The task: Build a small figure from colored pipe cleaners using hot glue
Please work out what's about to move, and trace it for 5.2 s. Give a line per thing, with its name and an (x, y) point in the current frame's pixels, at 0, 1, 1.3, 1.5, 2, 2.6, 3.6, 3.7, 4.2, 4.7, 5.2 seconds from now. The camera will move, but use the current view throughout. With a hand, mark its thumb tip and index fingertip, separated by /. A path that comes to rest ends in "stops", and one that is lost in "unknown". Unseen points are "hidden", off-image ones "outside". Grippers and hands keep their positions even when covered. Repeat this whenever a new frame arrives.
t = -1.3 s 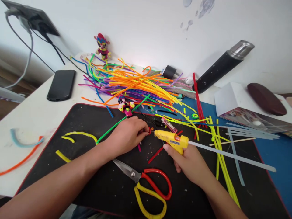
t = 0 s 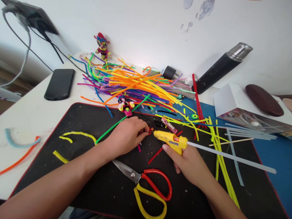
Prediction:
yellow hot glue gun: (172, 140) (173, 141) (173, 140) (172, 140) (172, 140) (172, 141) (172, 142) (171, 143) (171, 144) (179, 142) (184, 132)
right hand: (163, 145)/(170, 161) (164, 146)/(171, 163) (164, 145)/(166, 157) (164, 145)/(165, 154) (163, 145)/(167, 157) (163, 146)/(171, 161) (163, 148)/(174, 163) (164, 148)/(175, 163) (163, 148)/(171, 163) (168, 147)/(179, 167) (172, 135)/(180, 156)

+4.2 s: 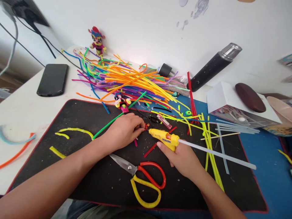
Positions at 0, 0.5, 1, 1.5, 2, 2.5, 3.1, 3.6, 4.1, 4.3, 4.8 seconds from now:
yellow hot glue gun: (165, 138) (173, 136) (178, 127) (174, 129) (177, 130) (176, 131) (173, 131) (172, 133) stops
left hand: (142, 128)/(142, 130) (141, 128)/(142, 130) (142, 128)/(143, 132) (141, 128)/(142, 131) (148, 130)/(147, 132) (152, 131)/(150, 132) (151, 131)/(148, 134) (142, 126)/(141, 129) (145, 126)/(143, 128) stops
right hand: (158, 143)/(165, 155) (162, 142)/(172, 159) (166, 130)/(173, 149) (164, 131)/(163, 138) (168, 132)/(166, 137) (167, 134)/(164, 139) (165, 135)/(162, 140) (164, 136)/(161, 141) stops

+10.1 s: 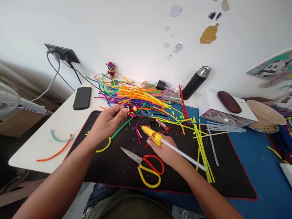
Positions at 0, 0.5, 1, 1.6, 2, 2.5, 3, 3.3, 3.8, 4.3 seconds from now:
yellow hot glue gun: (153, 136) (115, 131) (116, 128) stops
small red pipe cleaner piece: (147, 126) (147, 126) (147, 126) (144, 124) (144, 126) (146, 127) (146, 129) (145, 131) stops
left hand: (128, 109)/(124, 119) (118, 100)/(115, 114) (135, 109)/(131, 118) (144, 119)/(138, 127) (146, 123)/(140, 130) (147, 127)/(144, 134) (144, 125)/(142, 129) (145, 127)/(144, 132) (145, 127)/(142, 131) (145, 131)/(142, 135)
right hand: (149, 140)/(150, 141) (117, 137)/(121, 133) (139, 122)/(138, 125) (143, 124)/(142, 127) (145, 125)/(144, 128) (148, 126)/(147, 132) (149, 127)/(148, 133) (148, 129)/(147, 134) stops

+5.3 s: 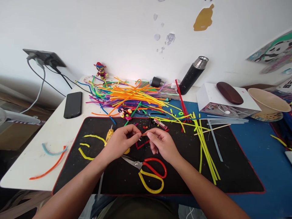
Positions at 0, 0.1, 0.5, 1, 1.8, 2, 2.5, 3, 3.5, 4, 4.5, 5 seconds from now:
right hand: (147, 132)/(145, 137) (146, 133)/(145, 137) (146, 134)/(145, 139) (145, 134)/(145, 138) (146, 134)/(146, 139) (146, 135)/(147, 140) (146, 136)/(147, 141) (146, 138)/(147, 143) (148, 135)/(147, 142) stops

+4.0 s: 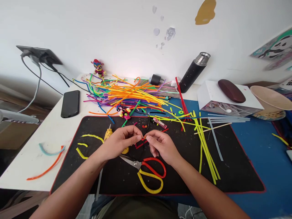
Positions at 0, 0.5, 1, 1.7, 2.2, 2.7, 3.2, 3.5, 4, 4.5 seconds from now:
yellow hot glue gun: (108, 134) (108, 134) (108, 134) (108, 134) (108, 134) (108, 134) (108, 134) (108, 134) (113, 143) (93, 133)
small red pipe cleaner piece: (144, 139) (144, 140) (143, 139) (144, 138) (148, 137) stops
left hand: (143, 136)/(141, 140) (144, 137)/(142, 140) (143, 136)/(142, 140) (122, 116)/(117, 127) (124, 122)/(123, 128) (105, 115)/(100, 124) (111, 121)/(111, 118) (102, 144)/(96, 147) (108, 153)/(120, 144) (95, 146)/(104, 138)
right hand: (146, 136)/(145, 140) (145, 136)/(146, 142) (145, 137)/(145, 141) (147, 136)/(147, 141) (150, 134)/(151, 140) stops

